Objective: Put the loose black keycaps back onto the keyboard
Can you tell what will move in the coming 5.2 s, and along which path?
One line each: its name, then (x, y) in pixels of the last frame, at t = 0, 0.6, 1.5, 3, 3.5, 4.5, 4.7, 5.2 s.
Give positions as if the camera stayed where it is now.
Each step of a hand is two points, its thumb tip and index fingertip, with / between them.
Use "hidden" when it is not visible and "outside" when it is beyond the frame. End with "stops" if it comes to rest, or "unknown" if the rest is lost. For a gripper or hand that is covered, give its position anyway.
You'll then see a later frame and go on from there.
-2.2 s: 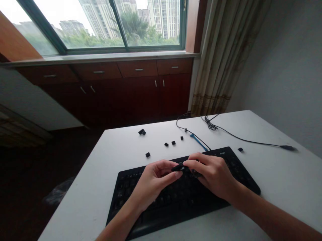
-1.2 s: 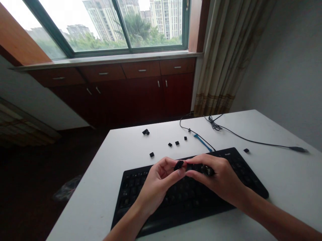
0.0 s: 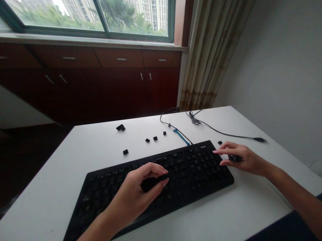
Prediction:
black keycap puller and brush tool: (234, 158) (256, 148) (234, 144) (243, 180) (240, 189) (244, 186) (244, 186) (239, 172)
left hand: (165, 180)/(165, 176) (164, 180)/(165, 176) (163, 177)/(167, 169) (168, 187)/(177, 182) (166, 187)/(175, 183) stops
right hand: (224, 163)/(214, 153) (251, 135)/(262, 157) (217, 138)/(226, 153) (228, 180)/(220, 174) (230, 184)/(218, 180) (234, 184)/(218, 181) (230, 186)/(218, 183) (223, 163)/(239, 187)

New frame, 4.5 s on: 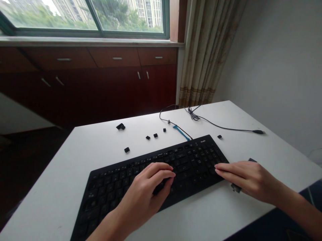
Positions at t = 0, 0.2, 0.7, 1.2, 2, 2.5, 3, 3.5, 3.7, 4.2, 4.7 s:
black keycap puller and brush tool: (242, 176) (243, 176) (237, 162) (248, 157) (248, 167) (245, 156) (237, 153) (258, 136) (248, 125) (234, 118) (229, 122)
left hand: (168, 181)/(176, 177) (168, 180)/(176, 177) (169, 181)/(176, 178) (168, 180)/(176, 177) (256, 190)/(248, 184) (242, 162)/(244, 166) (240, 162)/(238, 155) (235, 155)/(224, 150) (220, 164)/(219, 162) (208, 148)/(208, 145) (213, 148)/(212, 142)
right hand: (233, 175)/(218, 173) (230, 177)/(217, 174) (222, 154)/(237, 176) (238, 141)/(251, 163) (251, 159)/(243, 167) (253, 153)/(234, 151) (238, 155)/(235, 148) (255, 131)/(249, 134) (244, 119)/(239, 126) (230, 112)/(227, 124) (222, 117)/(224, 130)

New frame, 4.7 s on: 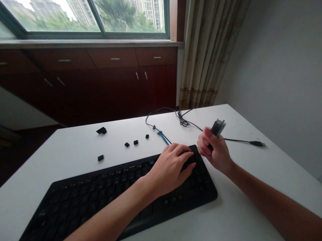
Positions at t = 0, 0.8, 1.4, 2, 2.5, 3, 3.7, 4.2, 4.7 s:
black keycap puller and brush tool: (214, 135) (209, 133) (214, 135) (217, 136) (224, 131) (219, 134) (218, 134) (215, 137) (198, 134)
left hand: (195, 165)/(197, 156) (195, 165)/(197, 157) (195, 165)/(197, 156) (198, 160)/(201, 158) (197, 159)/(198, 154) (193, 156)/(192, 152) (186, 152)/(189, 151) (182, 150)/(188, 150) (194, 166)/(192, 160)
right hand: (206, 129)/(208, 144) (198, 125)/(206, 143) (203, 127)/(209, 147) (205, 127)/(210, 148) (212, 122)/(218, 142) (203, 133)/(200, 140) (206, 129)/(209, 147) (205, 128)/(208, 149) (187, 128)/(193, 146)

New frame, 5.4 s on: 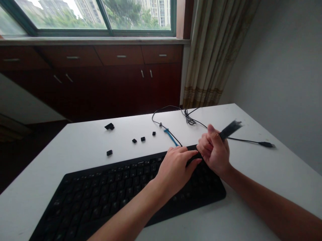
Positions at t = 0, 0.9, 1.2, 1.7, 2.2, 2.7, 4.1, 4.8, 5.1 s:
black keycap puller and brush tool: (223, 135) (206, 146) (218, 139) (221, 136) (223, 131) (225, 130) (219, 154) (218, 162) (218, 166)
black keycap: hidden hidden hidden hidden (206, 160) (201, 149) (196, 154) (199, 155) (200, 156)
black keycap: hidden (196, 153) (210, 149) (216, 153) stops
left hand: (200, 160)/(200, 156) (196, 157)/(195, 153) (186, 154)/(192, 142) (194, 153)/(197, 147) (213, 167)/(213, 152) (208, 157)/(205, 141) (197, 162)/(200, 152) (174, 200)/(182, 197) (173, 201)/(182, 197)
right hand: (210, 125)/(213, 145) (197, 156)/(204, 156) (210, 148)/(218, 152) (214, 142)/(221, 146) (224, 124)/(218, 142) (220, 126)/(213, 140) (207, 157)/(201, 155) (206, 162)/(200, 161) (206, 163)/(201, 163)

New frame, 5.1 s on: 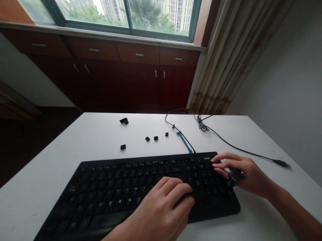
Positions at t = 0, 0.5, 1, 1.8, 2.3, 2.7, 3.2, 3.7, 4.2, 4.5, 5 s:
black keycap puller and brush tool: (233, 177) (235, 172) (234, 173) (235, 144) (234, 150) (238, 153) (255, 154) (249, 169) (240, 166) (239, 162) (237, 165)
black keycap: (229, 163) (229, 163) (229, 163) (229, 163) (229, 163) (229, 163) (229, 163) (229, 163) (220, 164) stops
right hand: (220, 172)/(215, 171) (220, 169)/(214, 167) (220, 172)/(215, 170) (226, 128)/(229, 144) (221, 137)/(230, 149) (220, 139)/(234, 162) (229, 138)/(245, 161) (235, 170)/(228, 163) (222, 169)/(219, 162) (222, 167)/(219, 162) (221, 167)/(217, 163)

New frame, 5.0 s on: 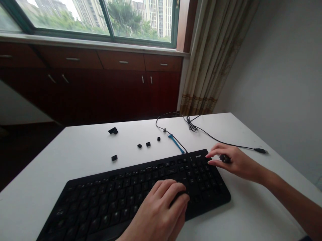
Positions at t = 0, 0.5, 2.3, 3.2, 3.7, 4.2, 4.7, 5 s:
black keycap puller and brush tool: (225, 159) (222, 153) (230, 156) (230, 161) (238, 154) (230, 150) (230, 146) (222, 144)
black keycap: (217, 152) (217, 152) (217, 152) (217, 152) (217, 152) (217, 152) (217, 152) (208, 146)
left hand: (183, 202)/(191, 199) (183, 202)/(191, 200) (114, 186)/(121, 178) (115, 189)/(122, 178) (115, 188)/(122, 178) (116, 189)/(122, 178) (118, 193)/(126, 183) (123, 195)/(132, 187)
right hand: (211, 163)/(208, 160) (210, 158)/(210, 159) (214, 162)/(213, 161) (217, 164)/(211, 162) (230, 147)/(239, 162) (220, 134)/(234, 154) (220, 155)/(218, 150) (209, 150)/(209, 145)

